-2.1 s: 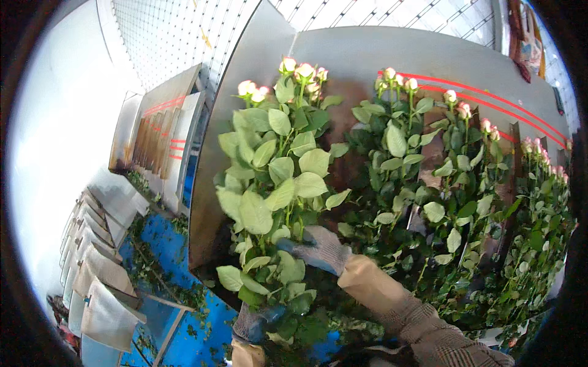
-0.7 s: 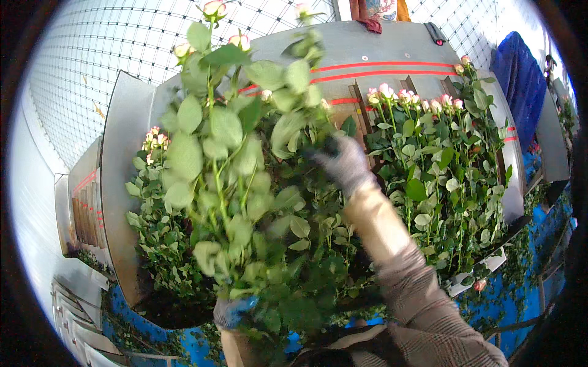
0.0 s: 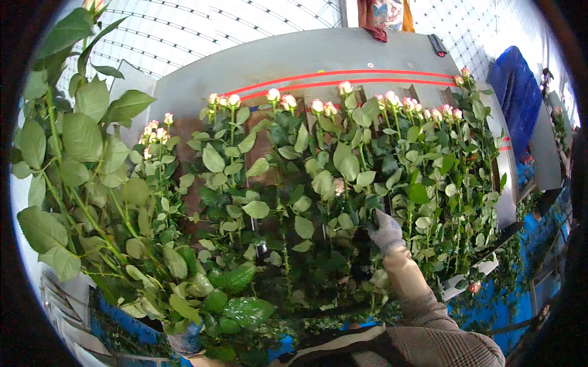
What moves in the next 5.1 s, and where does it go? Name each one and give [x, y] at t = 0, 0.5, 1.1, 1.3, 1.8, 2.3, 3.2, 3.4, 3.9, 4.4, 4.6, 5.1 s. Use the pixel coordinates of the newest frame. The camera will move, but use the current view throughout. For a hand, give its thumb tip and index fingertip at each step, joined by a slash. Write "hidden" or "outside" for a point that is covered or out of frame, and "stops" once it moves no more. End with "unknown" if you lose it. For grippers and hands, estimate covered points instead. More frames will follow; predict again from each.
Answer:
bunch of pink-tipped roses: [106, 193] [170, 173] [142, 165] [112, 170] [88, 187] [119, 183] [191, 180] [242, 149] [143, 203] [148, 196] [146, 188] [273, 144]
pink-tipped rose stem: [358, 161] [275, 167] hidden hidden hidden hidden hidden hidden hidden hidden hidden hidden
pink-tipped rose stem: hidden hidden [334, 163] [347, 165] [361, 170] [363, 163] [288, 170] hidden hidden hidden hidden hidden
pink-tipped rose stem: hidden hidden hidden hidden hidden hidden hidden hidden [367, 143] [368, 156] [370, 155] hidden
left hand: [185, 294]/[175, 282] [215, 288]/[215, 271] [198, 284]/[186, 265] [186, 291]/[165, 274] [178, 311]/[167, 301] [180, 299]/[170, 289] [216, 280]/[210, 266] [255, 271]/[244, 255] [207, 286]/[197, 275] [218, 293]/[203, 283] [220, 295]/[204, 284] [318, 260]/[310, 239]
right hand: [365, 226]/[374, 208] [284, 254]/[297, 224] [359, 205]/[363, 180] [363, 219]/[369, 197] [365, 232]/[378, 210] [363, 221]/[373, 201] [282, 243]/[292, 203] [245, 238]/[256, 201] [365, 198]/[382, 174] [369, 245]/[380, 218] [371, 241]/[381, 219] [315, 235]/[327, 202]

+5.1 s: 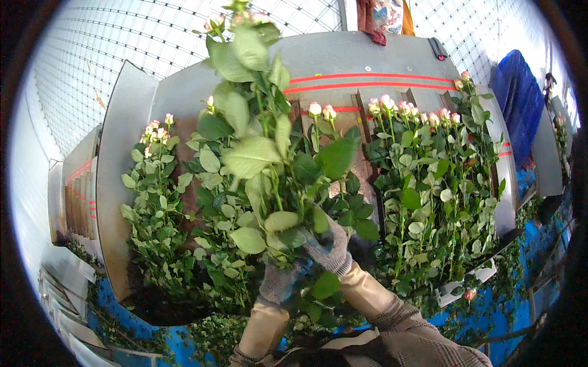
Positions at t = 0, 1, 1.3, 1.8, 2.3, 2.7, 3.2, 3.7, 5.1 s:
bunch of pink-tipped roses: [262, 147] [260, 173] [267, 178] [264, 181] [324, 199] [337, 191] [209, 148] [293, 158] [150, 169]
pink-tipped rose stem: hidden hidden [306, 133] [368, 136] [377, 145] [421, 146] [363, 172] hidden [359, 169]
left hand: [305, 261]/[298, 240] [290, 253]/[285, 239] [280, 261]/[274, 250] [256, 303]/[247, 277] [320, 281]/[313, 267] [330, 273]/[320, 264] [249, 271]/[230, 247] [286, 284]/[277, 257] [183, 260]/[171, 248]
right hand: [301, 236]/[313, 204] [284, 226]/[293, 198] [304, 180]/[318, 158] [371, 192]/[382, 171] [375, 194]/[386, 176] [411, 222]/[421, 206] [362, 251]/[371, 229] [335, 196]/[339, 178] [296, 227]/[303, 195]

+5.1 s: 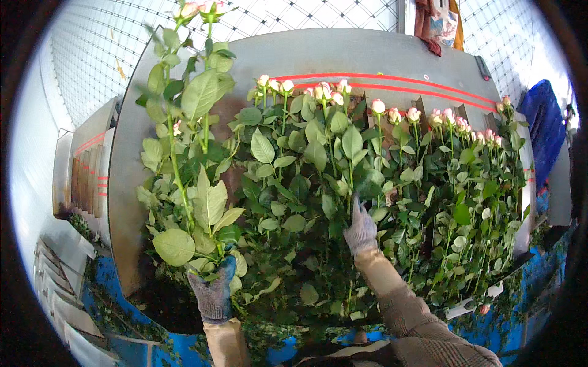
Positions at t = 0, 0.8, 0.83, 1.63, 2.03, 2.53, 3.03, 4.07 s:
bunch of pink-tipped roses: [188, 151] [336, 162] [330, 165] hidden hidden hidden hidden hidden
pink-tipped rose stem: hidden [412, 117] [416, 119] [436, 181] [467, 189] hidden hidden hidden
pink-tipped rose stem: hidden hidden hidden [213, 184] [251, 154] [445, 166] [417, 180] hidden
left hand: [225, 267]/[208, 251] [321, 287]/[311, 267] [318, 290]/[306, 271] [265, 313]/[237, 304] [303, 295]/[276, 284] [397, 280]/[387, 256] [353, 276]/[324, 257] [365, 293]/[359, 269]
right hand: [345, 231]/[358, 198] [388, 172]/[396, 155] [396, 166]/[404, 149] [431, 248]/[445, 228] [456, 244]/[472, 223] [430, 213]/[449, 192] [403, 234]/[416, 215] [345, 228]/[345, 211]

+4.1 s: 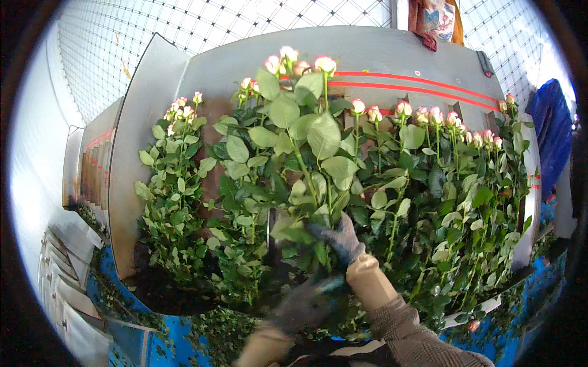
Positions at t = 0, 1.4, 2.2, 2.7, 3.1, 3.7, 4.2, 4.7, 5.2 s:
bunch of pink-tipped roses: [308, 165] hidden [131, 357] hidden hidden hidden hidden hidden hidden
bunch of pink-tipped roses: [386, 188] [386, 188] [386, 188] [386, 188] [386, 188] [372, 188] [331, 172] [68, 303] hidden
right hand: [316, 228]/[320, 211] [314, 280]/[301, 258] [282, 345]/[263, 323] outside/[266, 359] [301, 336]/[298, 313] [377, 224]/[402, 203] [335, 236]/[341, 213] [311, 354]/[291, 340] outside

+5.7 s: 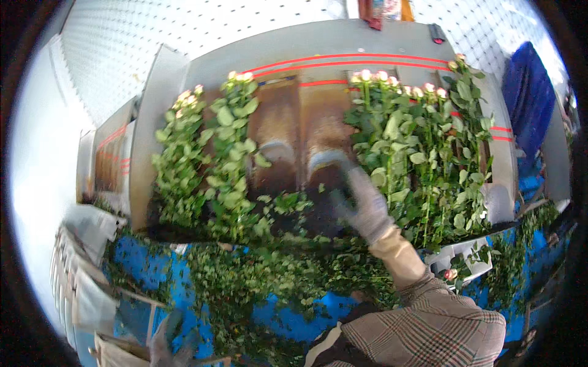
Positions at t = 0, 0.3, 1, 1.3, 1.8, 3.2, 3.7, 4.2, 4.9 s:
bunch of pink-tipped roses: [386, 156] [381, 157] [306, 138] [152, 180] hidden hidden hidden hidden hidden
bunch of pink-tipped roses: [179, 165] [179, 165] [179, 165] [179, 165] [179, 165] [190, 147] [191, 139] [198, 126] [204, 124]
left hand: [189, 330]/[169, 306] [372, 143]/[365, 138] [333, 128]/[326, 121] [153, 195]/[126, 173] unknown
right hand: [336, 195]/[345, 168] [397, 155]/[413, 151] [333, 161]/[335, 141] [295, 223]/[282, 218] [290, 337]/[277, 334] [192, 167]/[198, 161] [194, 148]/[199, 142] [195, 151]/[199, 145] [254, 97]/[262, 96]

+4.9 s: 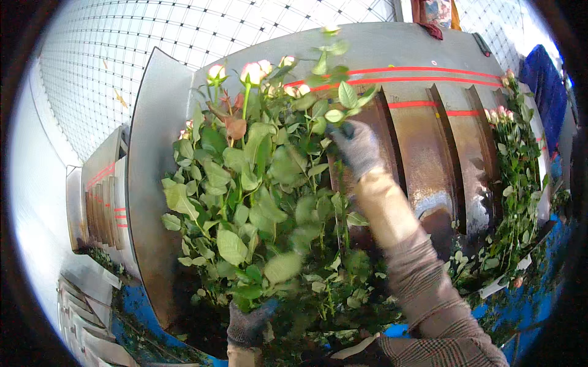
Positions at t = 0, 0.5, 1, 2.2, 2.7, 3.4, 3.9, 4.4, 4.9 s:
bunch of pink-tipped roses: [248, 188] [146, 174] [170, 180] [118, 199] [178, 192] [155, 197] [120, 203] [160, 175] [284, 188]
pink-tipped rose stem: [331, 115] [356, 176] [426, 161] [433, 174] stops
pink-tipped rose stem: hidden hidden hidden [363, 156] [292, 160] [282, 162] [282, 162] [282, 162] hidden
pink-tipped rose stem: hidden hidden hidden hidden hidden [352, 178] [419, 155] [465, 175] [471, 173]
left hand: [275, 304]/[261, 285] [230, 294]/[226, 284] [227, 295]/[222, 287] [201, 305]/[185, 292] [245, 290]/[236, 277] [222, 301]/[194, 284] [240, 288]/[214, 271] [358, 267]/[345, 248] [288, 301]/[278, 289]
right hand: [329, 132]/[335, 129] [365, 231]/[370, 221] [422, 214]/[433, 194] [367, 225]/[373, 209] [296, 254]/[312, 226] [362, 222]/[367, 202] [428, 227]/[437, 204] [460, 236]/[481, 211] [359, 162]/[363, 144]

